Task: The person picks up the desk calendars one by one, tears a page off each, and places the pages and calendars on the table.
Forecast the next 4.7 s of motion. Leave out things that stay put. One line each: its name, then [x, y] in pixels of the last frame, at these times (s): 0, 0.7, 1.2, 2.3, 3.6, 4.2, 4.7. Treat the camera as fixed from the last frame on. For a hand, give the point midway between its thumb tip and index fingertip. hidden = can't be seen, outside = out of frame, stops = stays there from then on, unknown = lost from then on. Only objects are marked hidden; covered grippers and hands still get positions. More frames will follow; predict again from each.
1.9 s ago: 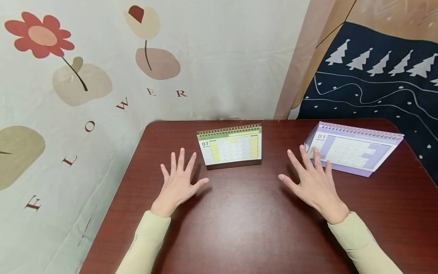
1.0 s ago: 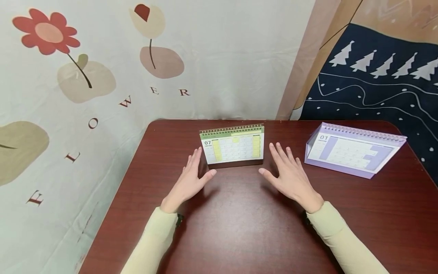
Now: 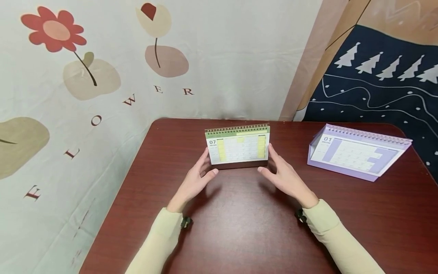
green desk calendar: [238, 147] [246, 149] [252, 149] [256, 148] [262, 148] stops
green July calendar page: [238, 145] [246, 147] [252, 147] [256, 146] [263, 147] stops
left hand: [207, 158] [210, 160] [215, 160] [220, 159] [229, 160] stops
right hand: [258, 156] [268, 157] [273, 158] [279, 155] [246, 159] stops

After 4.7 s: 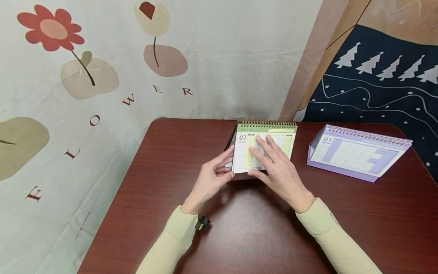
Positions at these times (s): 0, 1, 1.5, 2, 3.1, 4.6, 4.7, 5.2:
right hand: [245, 162] [246, 167] [248, 166] [248, 166] [249, 166] [252, 156] [252, 156] [258, 153]

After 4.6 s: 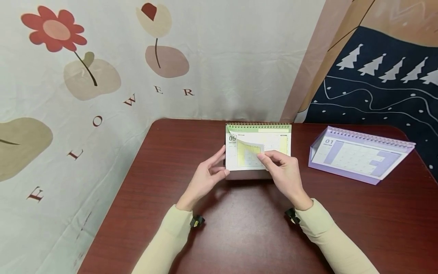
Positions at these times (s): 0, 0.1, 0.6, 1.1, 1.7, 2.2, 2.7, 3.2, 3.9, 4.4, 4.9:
green desk calendar: [257, 151] [258, 151] [259, 153] [261, 156] [260, 158] [260, 160] [260, 161] [260, 162] [251, 161] [243, 162] hidden
green July calendar page: [259, 146] [259, 146] [261, 146] [265, 151] [269, 149] [274, 147] [278, 145] [280, 143] [304, 129] [329, 118] hidden
left hand: [221, 159] [221, 158] [221, 157] [223, 164] [223, 165] [222, 166] [223, 167] [223, 166] [214, 170] [205, 169] unknown
right hand: [253, 158] [253, 157] [259, 155] [269, 151] [280, 141] [283, 133] [285, 129] [286, 125] [329, 103] [361, 101] unknown

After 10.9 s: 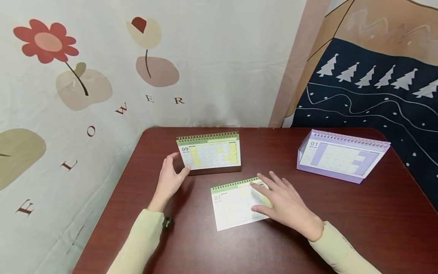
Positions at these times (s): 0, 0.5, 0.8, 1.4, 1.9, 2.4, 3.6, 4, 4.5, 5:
purple desk calendar: [344, 156] [344, 156] [344, 156] [344, 156] [344, 156] [344, 156] [344, 156] [340, 157] [335, 157] [332, 156]
left hand: [177, 160] [176, 158] [190, 159] [237, 169] [271, 171] [284, 162] [301, 157] [296, 156] [292, 153] [290, 150]
right hand: [246, 197] [259, 184] [269, 178] [301, 165] [345, 156] [372, 153] [375, 149] [367, 151] [363, 154] [359, 153]

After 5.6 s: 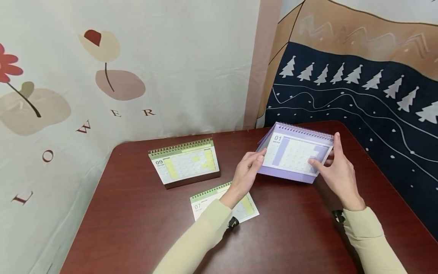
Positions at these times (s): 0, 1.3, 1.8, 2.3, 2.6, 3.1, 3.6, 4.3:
purple desk calendar: [296, 153] [286, 157] [282, 158] stops
left hand: [259, 153] [248, 165] [246, 169] stops
right hand: [320, 147] [308, 149] [303, 149] [303, 149] [299, 151] [271, 164] [260, 170] [259, 169]

